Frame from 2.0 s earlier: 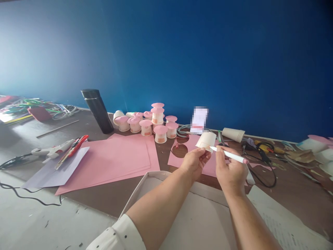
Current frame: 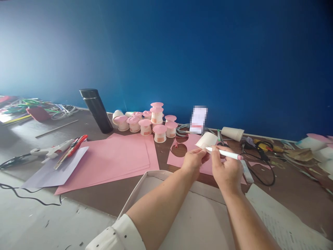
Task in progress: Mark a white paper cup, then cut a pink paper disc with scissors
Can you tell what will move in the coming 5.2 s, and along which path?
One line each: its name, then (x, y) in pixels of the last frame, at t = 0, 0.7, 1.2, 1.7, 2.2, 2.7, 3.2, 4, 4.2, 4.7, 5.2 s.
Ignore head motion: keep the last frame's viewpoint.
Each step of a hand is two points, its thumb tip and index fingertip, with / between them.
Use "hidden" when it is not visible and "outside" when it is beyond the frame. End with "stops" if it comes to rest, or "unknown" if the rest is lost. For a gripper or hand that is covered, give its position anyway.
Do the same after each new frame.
white marker with pink end: (224, 153) (228, 153) (226, 152) (234, 154) (228, 153) stops
right hand: (214, 148)/(213, 148) (217, 147)/(216, 146) (216, 148)/(214, 147) (222, 147)/(221, 146) (217, 148)/(216, 147) stops

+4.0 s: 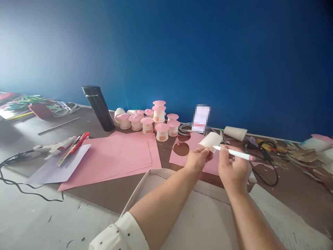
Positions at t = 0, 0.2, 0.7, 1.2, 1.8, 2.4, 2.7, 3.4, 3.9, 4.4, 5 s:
left hand: (213, 145)/(214, 149) (214, 147)/(215, 151) (212, 149)/(216, 152) (212, 150)/(216, 153) stops

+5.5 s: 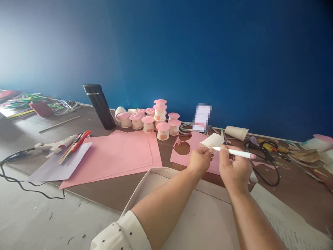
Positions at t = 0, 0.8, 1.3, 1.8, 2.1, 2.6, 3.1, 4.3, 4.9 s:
right hand: (224, 146)/(222, 147) (221, 147)/(219, 148) (227, 147)/(224, 146) (224, 147)/(222, 147) (224, 146)/(221, 148) (225, 146)/(222, 146) (224, 146)/(220, 147) (225, 148)/(221, 147) (231, 147)/(226, 145)

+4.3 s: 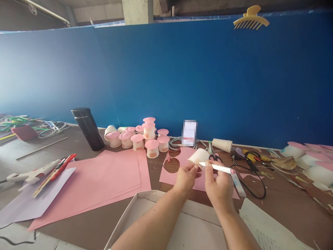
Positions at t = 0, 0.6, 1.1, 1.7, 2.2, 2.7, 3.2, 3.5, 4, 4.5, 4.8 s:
white marker with pink end: (217, 167) (221, 169) (217, 168) (224, 170) (220, 169) stops

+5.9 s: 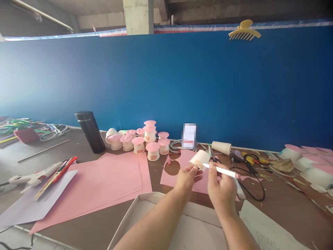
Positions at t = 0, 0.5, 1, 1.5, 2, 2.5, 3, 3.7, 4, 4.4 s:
left hand: (200, 164)/(202, 166) (202, 164)/(204, 167) (202, 165)/(204, 168) (203, 165)/(205, 168) (204, 166)/(206, 169) (204, 166)/(206, 173) (200, 163)/(202, 167) stops

